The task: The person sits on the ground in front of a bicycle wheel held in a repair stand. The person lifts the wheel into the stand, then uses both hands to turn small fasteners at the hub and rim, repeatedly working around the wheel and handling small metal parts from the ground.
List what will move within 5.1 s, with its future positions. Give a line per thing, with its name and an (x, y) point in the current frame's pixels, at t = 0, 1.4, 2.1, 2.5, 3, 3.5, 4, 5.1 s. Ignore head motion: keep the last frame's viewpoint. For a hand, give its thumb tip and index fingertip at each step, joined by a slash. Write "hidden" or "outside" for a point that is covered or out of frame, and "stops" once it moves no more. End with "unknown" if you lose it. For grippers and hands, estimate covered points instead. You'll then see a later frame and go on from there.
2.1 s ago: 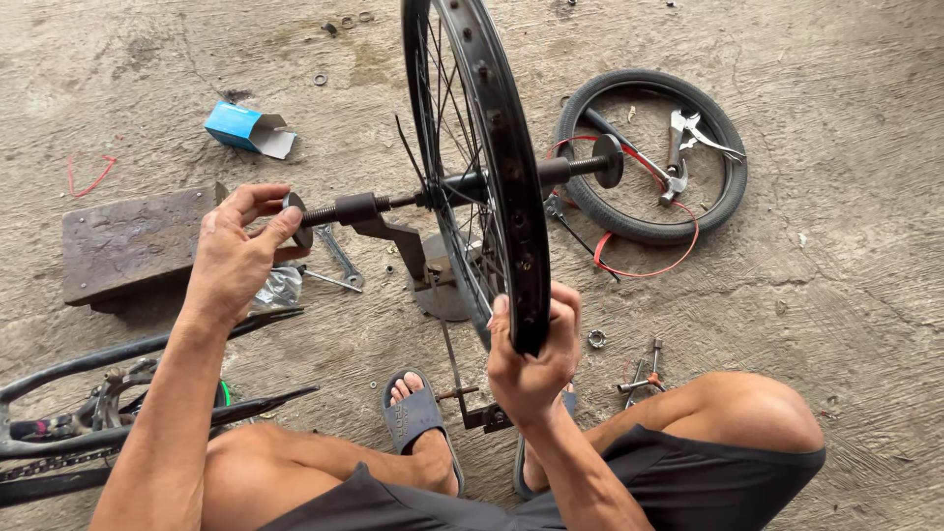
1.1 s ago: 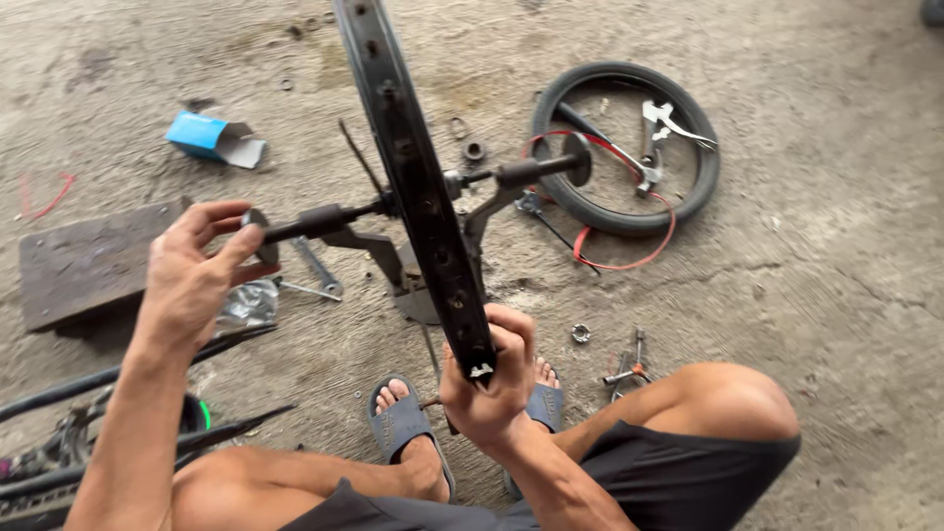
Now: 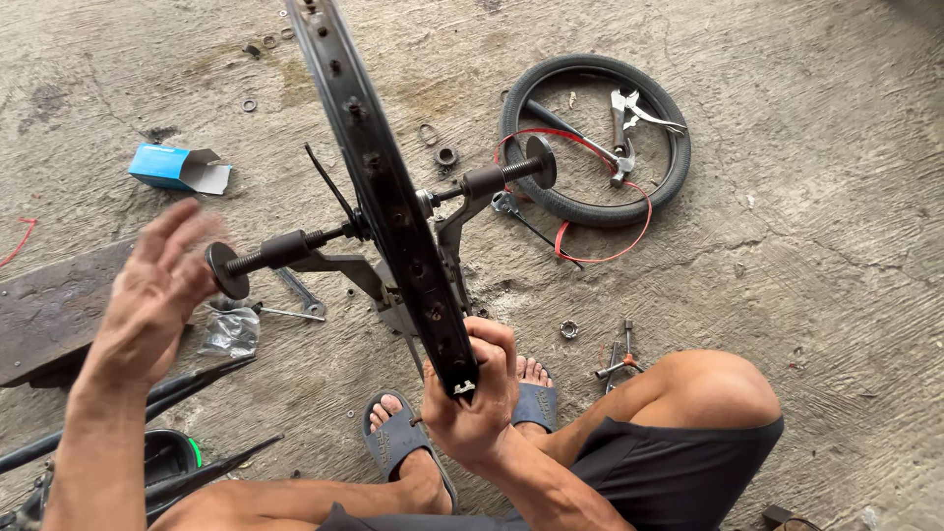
black spoked bicycle wheel: (391, 207) (393, 153) stops
clamp screw with disc knob: (227, 270) (234, 262) (247, 254) (258, 255) (268, 246) (269, 243) (223, 201) (223, 201)
clamp screw with disc knob: (541, 162) (552, 151) (557, 153) (556, 155) (553, 150) (543, 145) (527, 101) (527, 101)
left hand: (204, 260)/(209, 221) (205, 274)/(204, 225) (229, 242)/(229, 200) (254, 234)/(257, 205) (232, 197)/(264, 211) (198, 174)/(257, 217) (288, 274)/(228, 260) (280, 117)/(278, 113)
right hand: (437, 354)/(450, 343) (523, 172)/(499, 131) (542, 132)/(532, 138) (562, 146)/(541, 120) (543, 106)/(529, 119) (545, 107)/(535, 157) (606, 162)/(557, 181) (426, 104)/(419, 145)

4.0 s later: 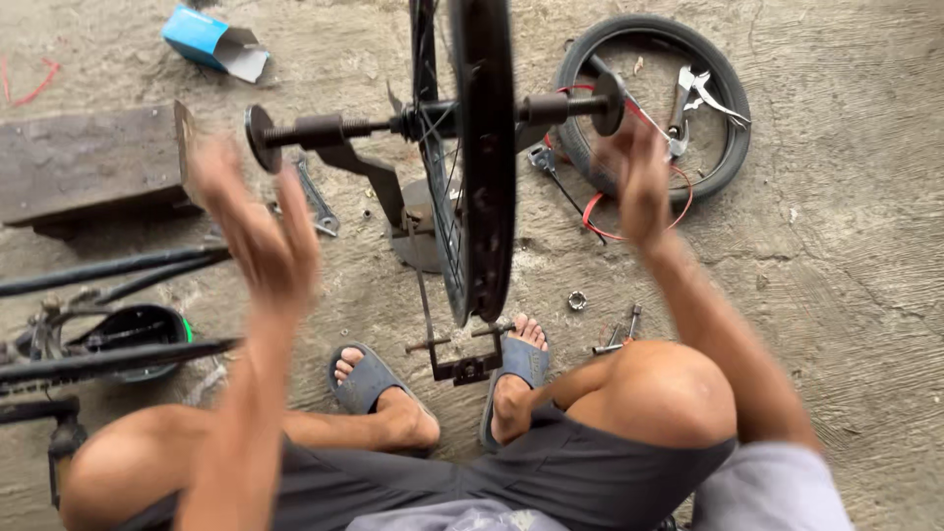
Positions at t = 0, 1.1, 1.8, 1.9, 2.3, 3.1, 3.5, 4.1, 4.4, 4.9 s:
truing stand gauge bracket: (466, 367) (466, 367) (446, 282) (448, 283) (447, 282) (449, 283) (432, 290) (447, 293) (471, 287) (470, 288)
Y-shaped socket wrench with orange center: (628, 339) (628, 339) (628, 339) (628, 339) (628, 339) (628, 339) (628, 339) (648, 252) (568, 166) (545, 148)
left hand: (291, 144)/(231, 114) outside (378, 244)/(388, 254) (380, 244)/(392, 254) (382, 240)/(394, 252) (394, 224)/(402, 232) (387, 222)/(390, 230) (393, 224)/(399, 236) (413, 241)/(420, 253) (399, 227)/(406, 238)
right hand: (652, 109)/(593, 124) (474, 10)/(457, 60) (491, 227)/(488, 249) (487, 222)/(485, 249) (491, 229)/(493, 240) (503, 217)/(498, 211) (528, 264)/(532, 252) (621, 249)/(633, 238) (542, 178)/(524, 156) (514, 149)/(500, 131)

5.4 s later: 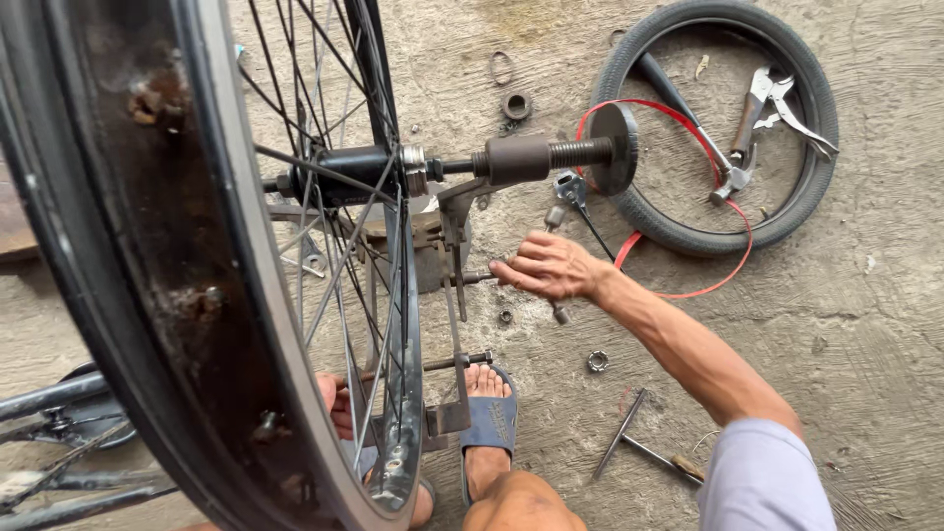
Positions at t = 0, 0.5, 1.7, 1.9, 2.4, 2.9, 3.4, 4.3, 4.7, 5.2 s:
black spoked bicycle wheel: (280, 199) (280, 199) (280, 199) (280, 199) (280, 199) (280, 199) (280, 199) (382, 227) (322, 251) (299, 265)
truing stand gauge bracket: (438, 420) (444, 419) (444, 422) (439, 432) (450, 473) stops
Y-shaped socket wrench with orange center: (543, 273) (533, 282) (534, 276) (552, 283) (577, 293) stops
round metal spoke wrench: (597, 361) (597, 361) (597, 361) (597, 361) (592, 375) hidden hidden (539, 390) (524, 411) (518, 409)
left hand: (341, 388)/(352, 394) (337, 386)/(349, 394) (341, 397)/(347, 395) (353, 443)/(357, 434) outside/(236, 529) outside (323, 473)/(338, 436) (367, 347)/(380, 328) (400, 327)/(405, 317) (217, 528)/(243, 491)
right hand: (496, 272)/(473, 262) (491, 283)/(490, 266) (493, 271)/(517, 293) (518, 274)/(539, 279) (571, 431)/(586, 410) outside (561, 478)/(566, 458) (524, 418)/(524, 408) (506, 415)/(509, 416) (501, 422)/(504, 419)

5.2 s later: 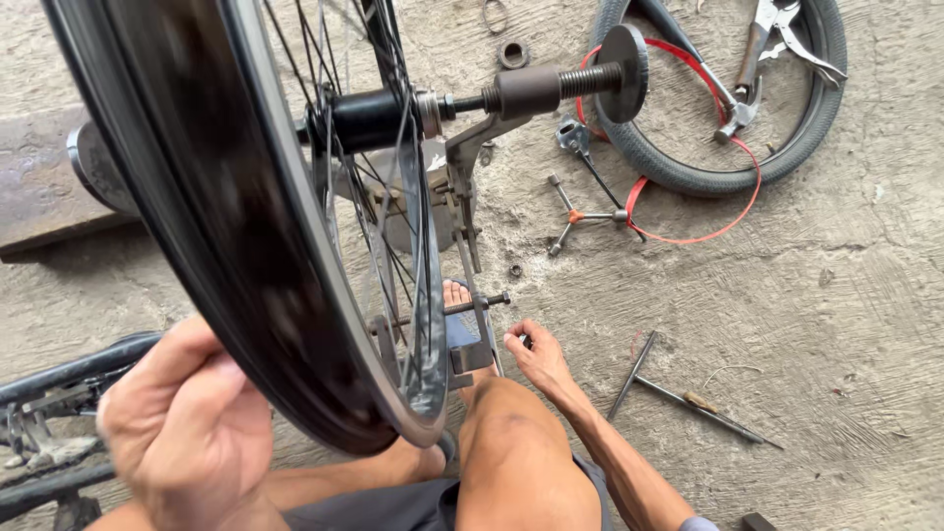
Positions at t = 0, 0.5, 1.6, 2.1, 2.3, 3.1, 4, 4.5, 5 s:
black spoked bicycle wheel: (288, 170) (283, 164) (305, 168) (303, 163) (298, 162) (298, 168) (312, 153) (298, 158) (296, 171)
round metal spoke wrench: (524, 341) (542, 298) (443, 286) (435, 292) (440, 289) (432, 307) (534, 217) (522, 224) (424, 305)
left hand: (227, 368)/(246, 334) (402, 269)/(402, 251) (400, 282)/(409, 271) (403, 294)/(413, 281) (407, 300)/(416, 295) (422, 325)/(418, 309) (414, 305)/(414, 292) (414, 310)/(411, 317) (409, 313)/(414, 271)
right hand: (500, 330)/(504, 329) (545, 281)/(532, 277) (455, 280)/(443, 266) (457, 287)/(442, 276) (459, 286)/(445, 275) (452, 297)/(432, 283) (545, 222)/(536, 195) (526, 231)/(515, 201) (440, 314)/(430, 287)

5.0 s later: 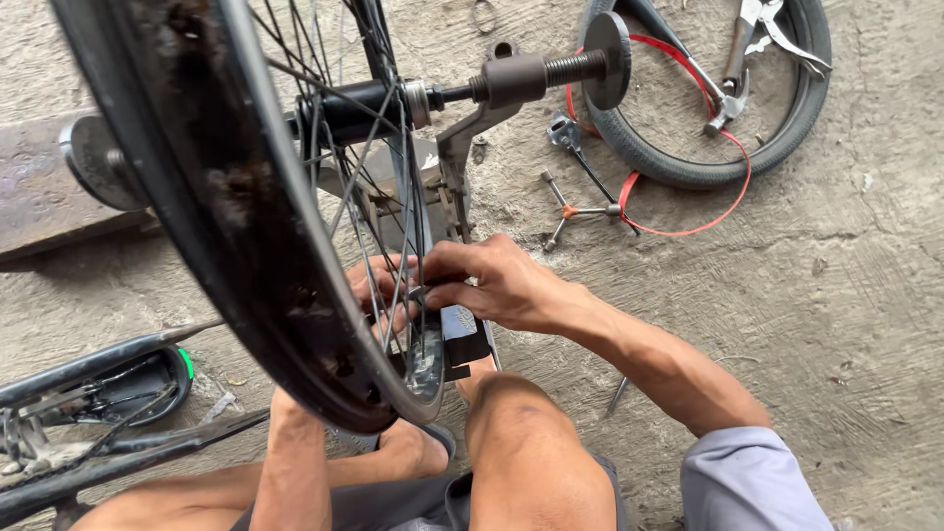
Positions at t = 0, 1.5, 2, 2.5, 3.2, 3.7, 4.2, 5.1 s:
left hand: (402, 302)/(407, 262) (419, 295)/(405, 264) (422, 292)/(405, 253) (404, 282)/(399, 282) (413, 299)/(396, 277) (420, 291)/(394, 282) (414, 288)/(401, 272) (411, 307)/(398, 255)

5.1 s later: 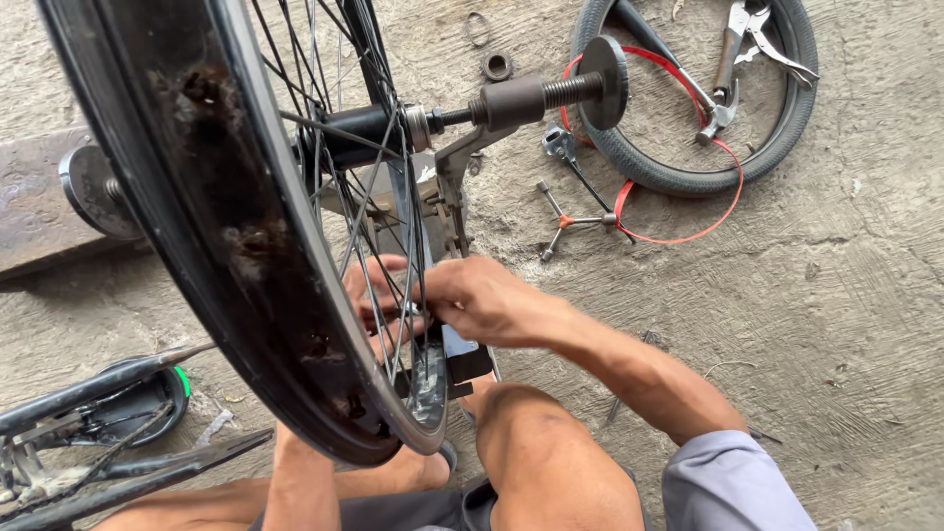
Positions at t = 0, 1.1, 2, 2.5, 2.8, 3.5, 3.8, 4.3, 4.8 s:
round metal spoke wrench: (417, 308) (425, 308) (496, 261) (433, 303) (420, 296) stops
left hand: (411, 324)/(396, 272) (422, 301)/(402, 303) (404, 256)/(404, 252) (414, 284)/(409, 282) (383, 281)/(407, 279) (398, 275)/(408, 270) (411, 288)/(401, 280) (405, 286)/(405, 281) (415, 296)/(399, 270)
right hand: (431, 303)/(415, 296) (437, 320)/(427, 306) (501, 262)/(501, 248) (452, 316)/(438, 289) (433, 302)/(422, 283) stops

